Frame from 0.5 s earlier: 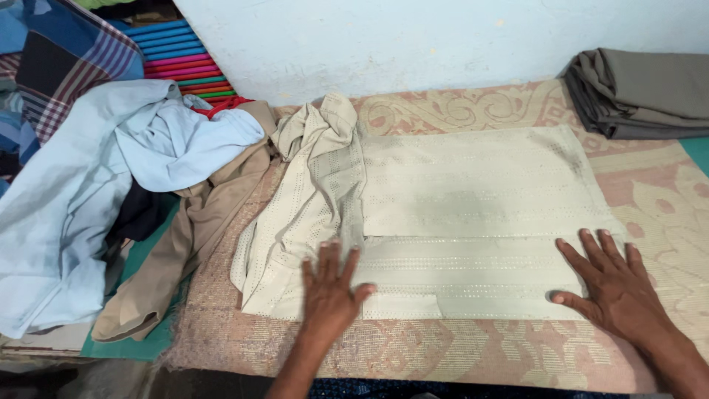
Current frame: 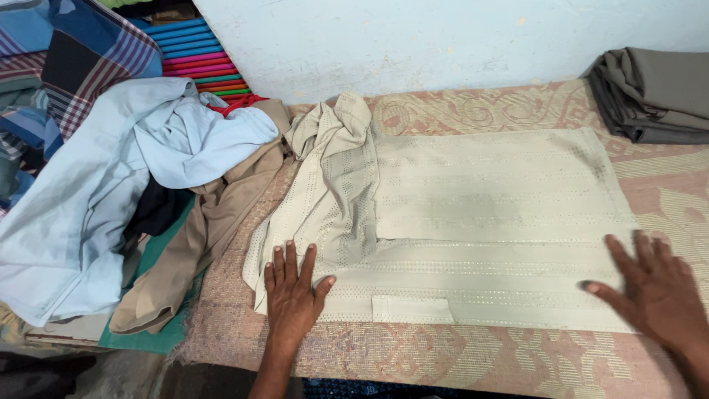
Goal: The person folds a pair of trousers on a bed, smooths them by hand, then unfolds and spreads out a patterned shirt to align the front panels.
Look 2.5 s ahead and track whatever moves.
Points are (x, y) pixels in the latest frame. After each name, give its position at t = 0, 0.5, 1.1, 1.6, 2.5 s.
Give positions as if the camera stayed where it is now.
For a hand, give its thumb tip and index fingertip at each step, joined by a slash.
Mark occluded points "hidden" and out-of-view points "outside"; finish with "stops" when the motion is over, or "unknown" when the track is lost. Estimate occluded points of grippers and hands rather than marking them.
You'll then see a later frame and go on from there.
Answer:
left hand: (332, 278)/(312, 247) (333, 277)/(312, 248) (330, 219)/(315, 200) (330, 178)/(326, 171) (396, 230)/(401, 228)
right hand: (590, 288)/(613, 239) (586, 257)/(636, 226) (407, 262)/(422, 210) (411, 262)/(418, 210) (421, 251)/(430, 207)

